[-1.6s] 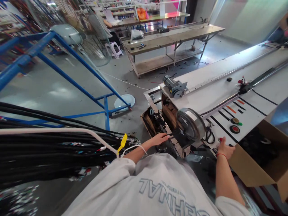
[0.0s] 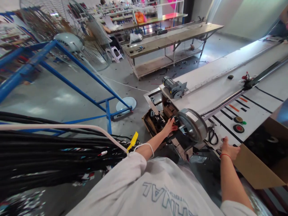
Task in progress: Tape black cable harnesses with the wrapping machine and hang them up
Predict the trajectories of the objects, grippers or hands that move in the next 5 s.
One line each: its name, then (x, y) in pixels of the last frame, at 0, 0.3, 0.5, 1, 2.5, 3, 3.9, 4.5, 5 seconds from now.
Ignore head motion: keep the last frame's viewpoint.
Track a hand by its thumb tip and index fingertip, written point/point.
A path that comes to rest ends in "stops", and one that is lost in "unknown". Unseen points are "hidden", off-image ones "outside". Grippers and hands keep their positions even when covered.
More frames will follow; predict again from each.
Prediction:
black cable harness: (175, 124) (175, 123) (176, 125) (175, 122) (173, 136) (165, 140) (166, 140) (174, 133) (178, 134)
left hand: (174, 117)/(175, 119) (175, 119)/(176, 122) (173, 121)/(175, 122) (174, 119)/(176, 122) (174, 139)/(172, 142) (162, 149)/(160, 148) (165, 143)/(163, 146) (178, 134)/(177, 136) (180, 131)/(177, 140)

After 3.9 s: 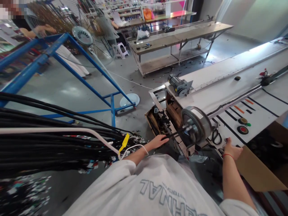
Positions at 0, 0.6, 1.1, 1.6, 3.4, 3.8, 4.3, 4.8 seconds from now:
black cable harness: (169, 136) (178, 130) (182, 131) (174, 136) (179, 125) (171, 137) (174, 132) (172, 133)
left hand: (169, 139)/(166, 142) (182, 131)/(181, 133) (184, 128)/(181, 136) (176, 140)/(172, 143) (181, 122)/(181, 123) (171, 142)/(168, 142) (176, 134)/(174, 136) unknown

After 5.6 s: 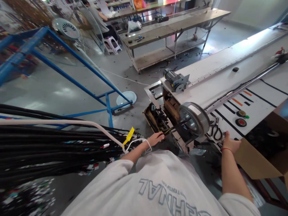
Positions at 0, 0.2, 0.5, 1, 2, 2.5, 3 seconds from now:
black cable harness: (167, 132) (171, 131) (176, 130) (180, 129) (176, 134) (174, 132) (177, 129)
left hand: (166, 135)/(164, 139) (170, 133)/(169, 138) (177, 131)/(177, 134) (182, 129)/(182, 131) (179, 135)/(175, 140) (176, 129)/(176, 138) (182, 125)/(181, 128)

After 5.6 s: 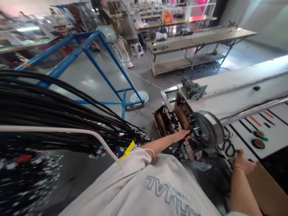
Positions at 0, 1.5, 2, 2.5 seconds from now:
right hand: (239, 150)/(250, 162) (241, 149)/(261, 158) (236, 143)/(236, 146) (233, 145)/(239, 146)

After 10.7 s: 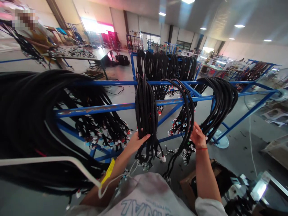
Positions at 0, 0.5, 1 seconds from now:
black cable harness: (191, 111) (273, 60) hidden
left hand: (150, 134)/(150, 133) (153, 134)/(152, 133) (157, 133)/(155, 129)
right hand: (197, 128)/(192, 121) (268, 67)/(258, 82) (165, 130)/(163, 123)

